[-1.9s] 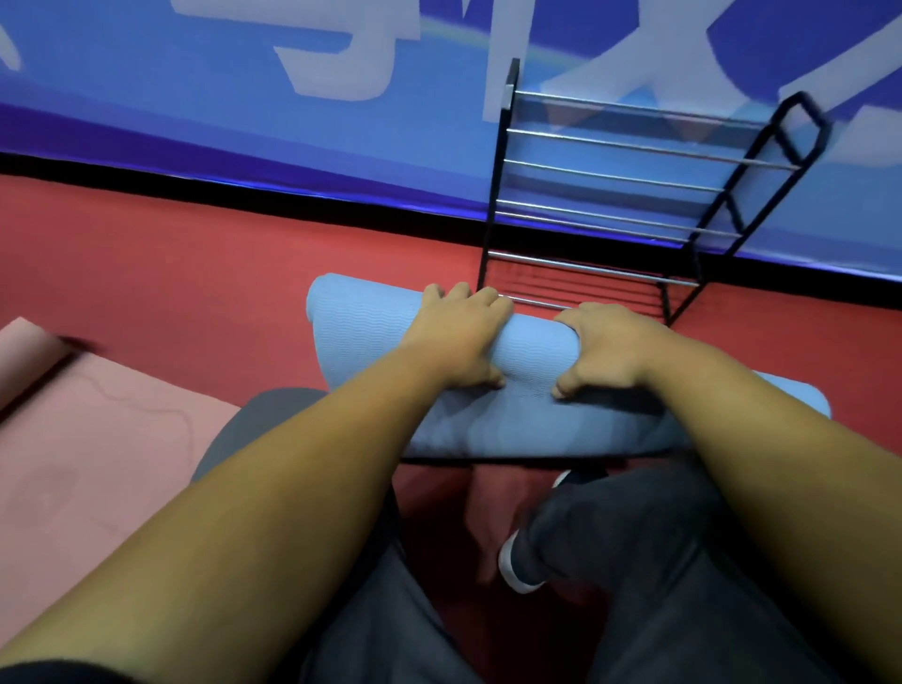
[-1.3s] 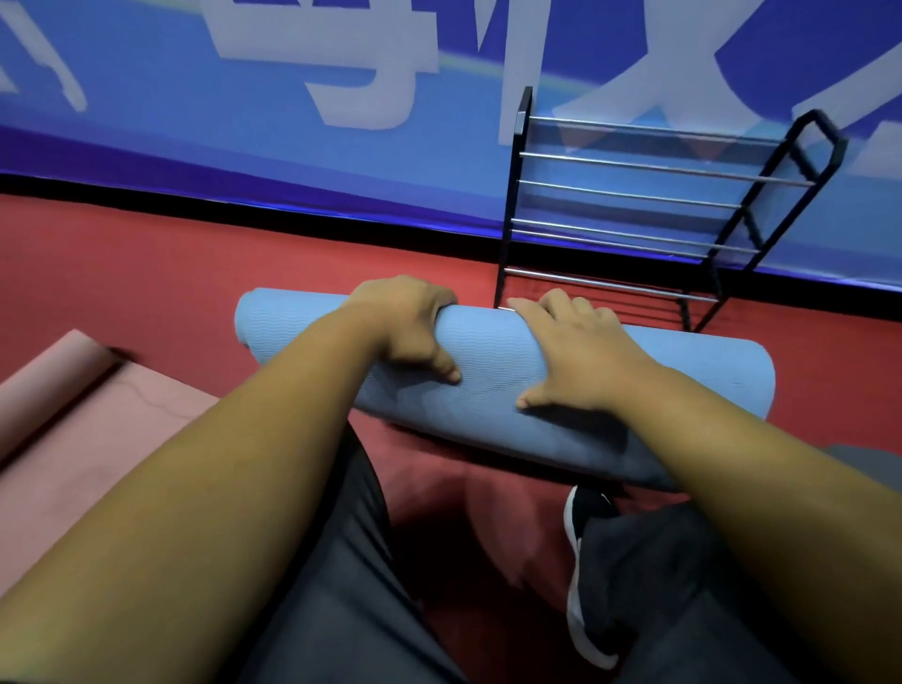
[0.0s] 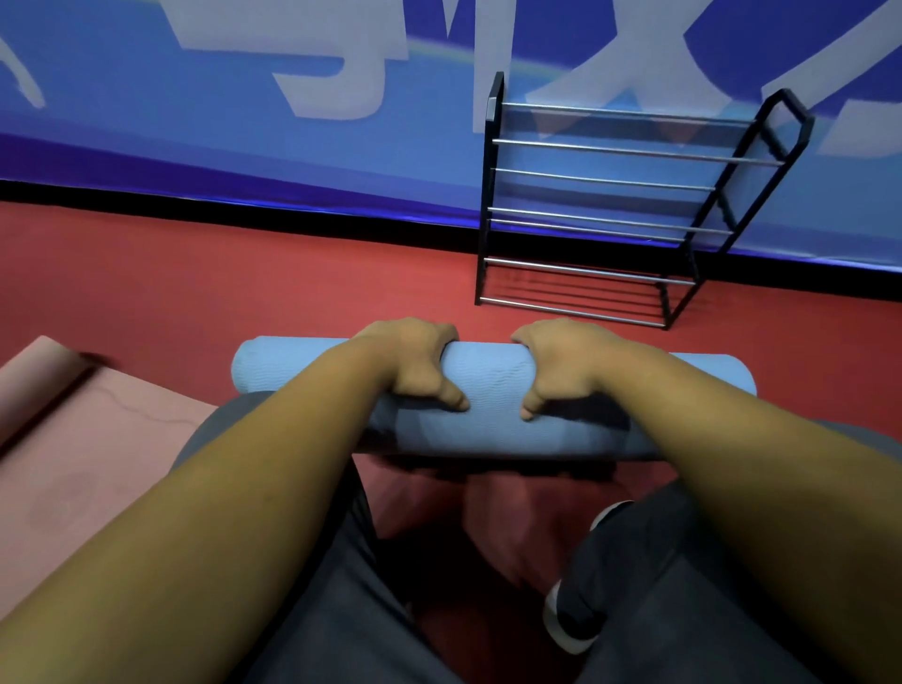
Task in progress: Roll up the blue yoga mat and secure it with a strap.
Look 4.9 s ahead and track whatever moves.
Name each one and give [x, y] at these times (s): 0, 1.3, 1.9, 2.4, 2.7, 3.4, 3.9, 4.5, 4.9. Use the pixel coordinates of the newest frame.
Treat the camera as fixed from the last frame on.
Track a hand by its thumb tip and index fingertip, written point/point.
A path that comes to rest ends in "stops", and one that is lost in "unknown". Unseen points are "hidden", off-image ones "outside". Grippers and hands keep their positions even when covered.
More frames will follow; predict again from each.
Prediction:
blue yoga mat: [493, 395] [507, 381] [496, 383] [499, 383] [489, 392] [493, 395] [483, 404] [482, 403] [490, 395]
left hand: [468, 408]/[454, 357] [458, 410]/[467, 323] [469, 405]/[461, 345] [466, 413]/[462, 322] [464, 403]/[450, 336] [468, 404]/[455, 327] [451, 404]/[446, 327] [457, 392]/[439, 350] [463, 417]/[457, 311]
right hand: [520, 426]/[518, 363] [529, 402]/[532, 357] [515, 415]/[517, 324] [512, 400]/[512, 333] [497, 399]/[498, 312] [499, 407]/[498, 338] [487, 398]/[485, 342] [490, 424]/[487, 324] [494, 399]/[493, 321]

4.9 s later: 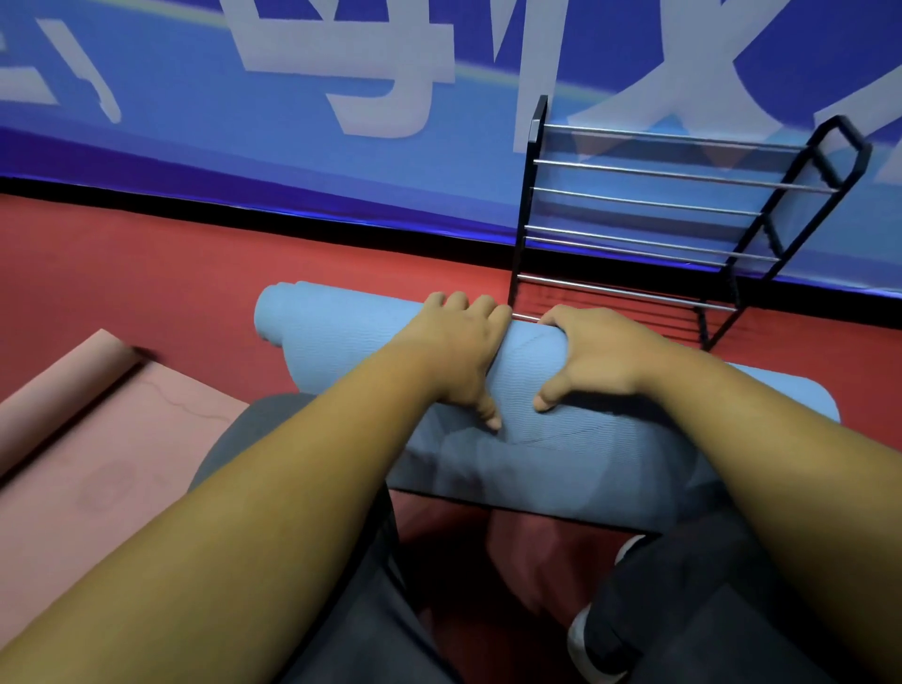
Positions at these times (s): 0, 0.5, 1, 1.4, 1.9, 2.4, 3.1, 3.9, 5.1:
blue yoga mat: [524, 412] [521, 407] [521, 403] [522, 410] [505, 418] [515, 414] [502, 420] [513, 416] [502, 416]
left hand: [496, 431]/[494, 327] [503, 406]/[488, 326] [505, 392]/[480, 330] [496, 430]/[492, 328] [490, 410]/[474, 349] [502, 394]/[488, 343] [488, 411]/[470, 349] [485, 433]/[491, 329] [477, 426]/[472, 337]
right hand: [529, 416]/[531, 338] [524, 404]/[529, 313] [533, 412]/[540, 326] [533, 418]/[544, 360] [519, 416]/[535, 324] [536, 432]/[541, 359] [516, 430]/[516, 323] [537, 424]/[530, 365] [512, 438]/[517, 362]

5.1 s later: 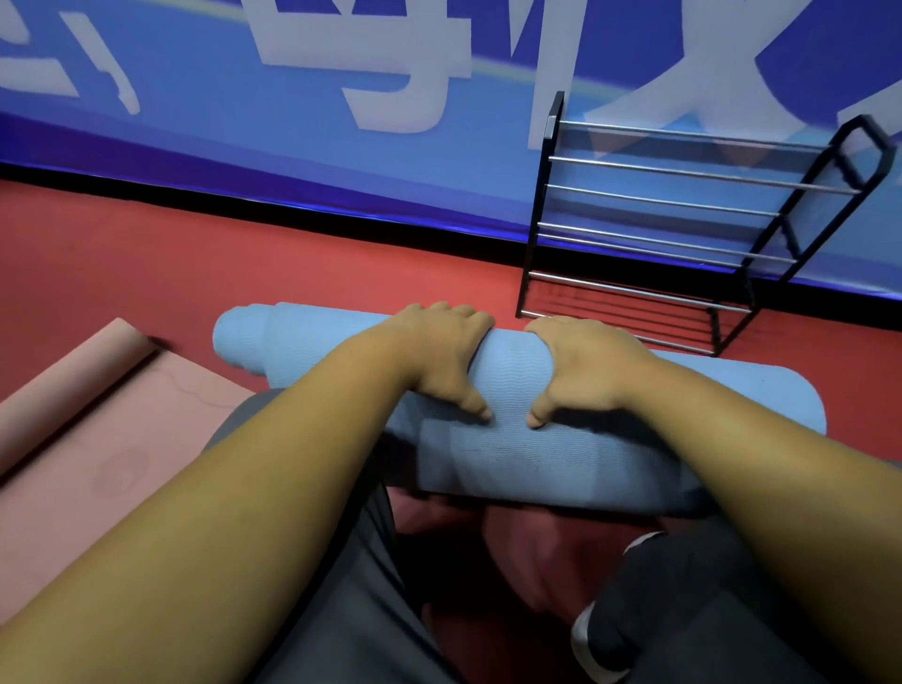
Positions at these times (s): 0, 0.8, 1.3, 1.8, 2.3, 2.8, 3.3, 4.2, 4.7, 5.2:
blue yoga mat: [514, 412] [500, 402] [501, 395] [495, 404] [481, 400] [494, 401] [483, 409] [497, 396] [498, 389] [493, 385]
left hand: [489, 421]/[485, 333] [479, 394]/[471, 335] [483, 388]/[476, 334] [479, 421]/[471, 327] [465, 400]/[454, 341] [475, 424]/[466, 337] [469, 424]/[458, 348] [481, 403]/[472, 337] [470, 419]/[480, 333] [476, 405]/[471, 336]
right hand: [524, 433]/[530, 359] [512, 439]/[523, 305] [510, 425]/[511, 323] [512, 412]/[502, 341] [503, 448]/[499, 301] [517, 428]/[515, 360] [508, 420]/[497, 354] [508, 434]/[504, 344] [501, 422]/[505, 339] [506, 436]/[512, 302]

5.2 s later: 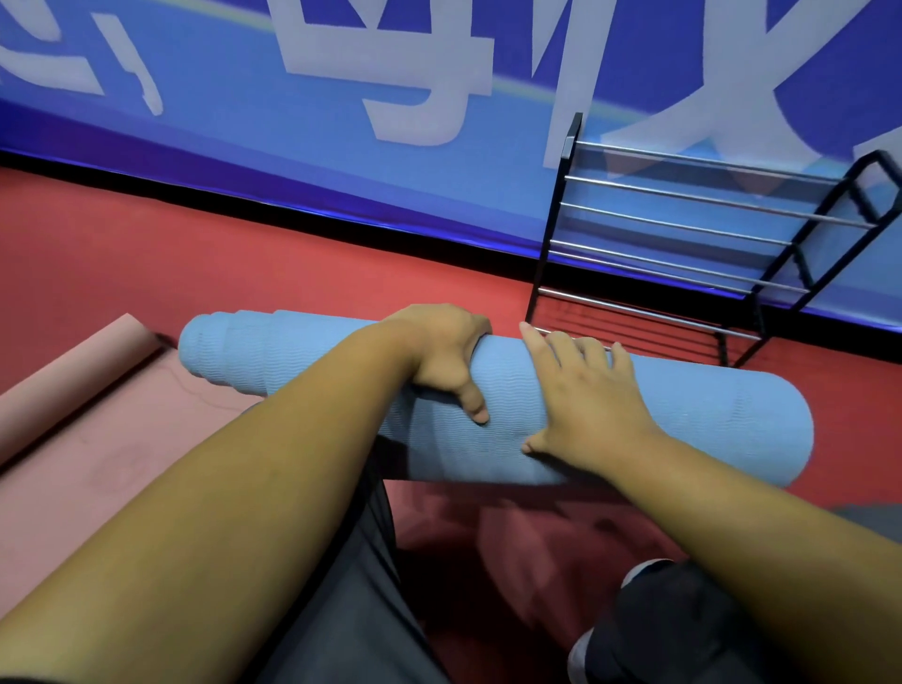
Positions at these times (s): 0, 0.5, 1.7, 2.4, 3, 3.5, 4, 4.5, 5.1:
blue yoga mat: [505, 403] [513, 399] [504, 400] [492, 402] [502, 407] [493, 405] [484, 399] [496, 410] [491, 410]
left hand: [488, 423]/[484, 352] [489, 432]/[488, 339] [489, 415]/[481, 345] [478, 424]/[468, 354] [482, 434]/[477, 357] [463, 448]/[476, 359] [459, 430]/[467, 361] [473, 438]/[466, 363] [458, 449]/[469, 365]
right hand: [515, 455]/[528, 321] [515, 445]/[524, 350] [515, 454]/[524, 363] [511, 459]/[518, 328] [514, 458]/[534, 383] [511, 442]/[512, 375] [506, 471]/[509, 335] [507, 467]/[509, 372] [510, 452]/[510, 362]

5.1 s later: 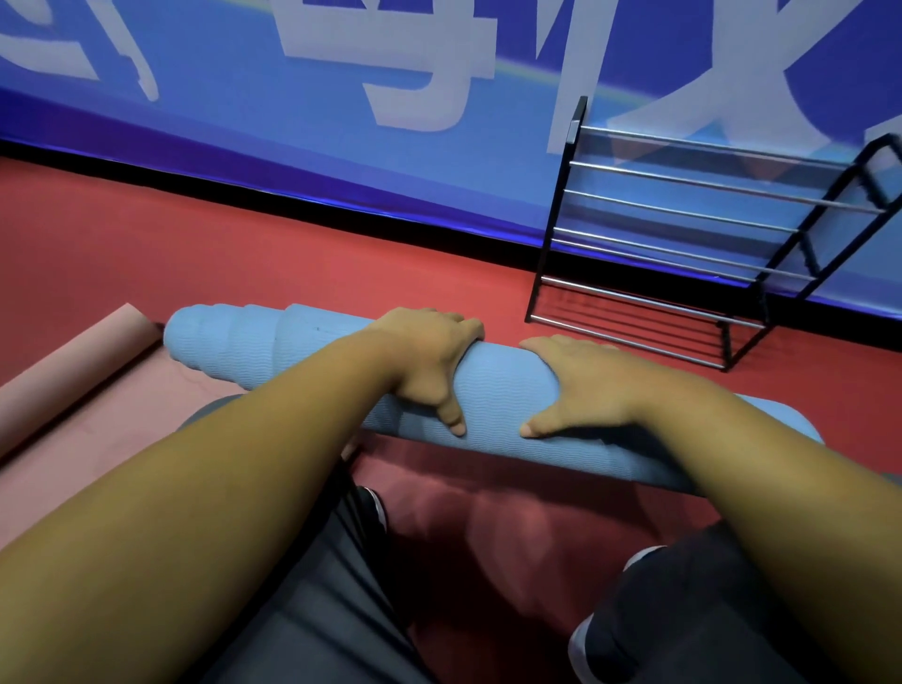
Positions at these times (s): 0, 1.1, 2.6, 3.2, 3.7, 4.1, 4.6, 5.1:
blue yoga mat: [496, 398] [512, 384] [494, 381] [488, 383] [507, 386] [511, 299] [609, 264] [593, 265]
left hand: [463, 436]/[474, 352] [473, 431]/[480, 336] [460, 432]/[474, 331] [450, 412]/[463, 339] [469, 430]/[470, 350] [504, 355]/[474, 283] [598, 350]/[543, 291] [533, 287]/[547, 235]
right hand: [517, 439]/[515, 350] [532, 428]/[532, 375] [503, 420]/[515, 358] [505, 442]/[499, 328] [523, 428]/[510, 358] [567, 292]/[567, 303] [614, 224]/[655, 273] [559, 302]/[625, 259]

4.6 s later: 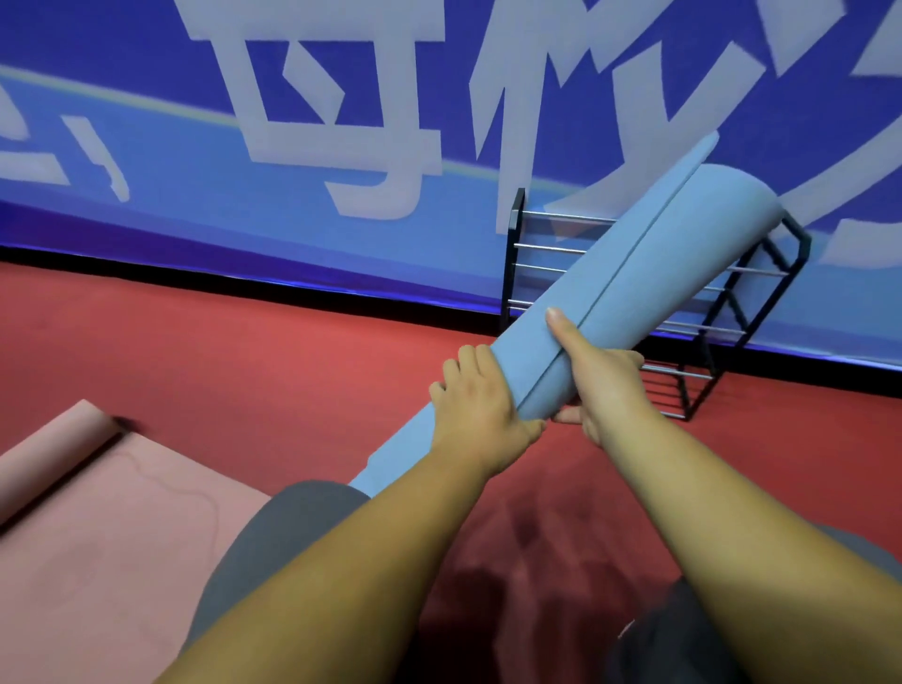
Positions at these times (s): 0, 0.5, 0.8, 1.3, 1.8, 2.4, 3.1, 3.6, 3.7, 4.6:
blue yoga mat: [547, 346] [532, 347] [495, 356] [474, 411] [481, 426] [498, 431] [490, 420] [462, 385] [449, 371] [427, 395]
left hand: [547, 426]/[491, 373] [479, 373]/[488, 324] [390, 233]/[446, 266] [442, 163]/[443, 258] [449, 261]/[449, 319] [460, 313]/[476, 364] [475, 323]/[491, 364] [446, 340]/[454, 321] [438, 351]/[458, 315] [416, 386]/[407, 362]
right hand: [544, 313]/[591, 350] [503, 386]/[562, 339] [478, 444]/[526, 356] [552, 255]/[501, 268] [506, 253]/[505, 306] [507, 311]/[502, 351] [513, 319]/[501, 339] [463, 338]/[474, 327] [456, 360]/[478, 332] [423, 380]/[425, 322]

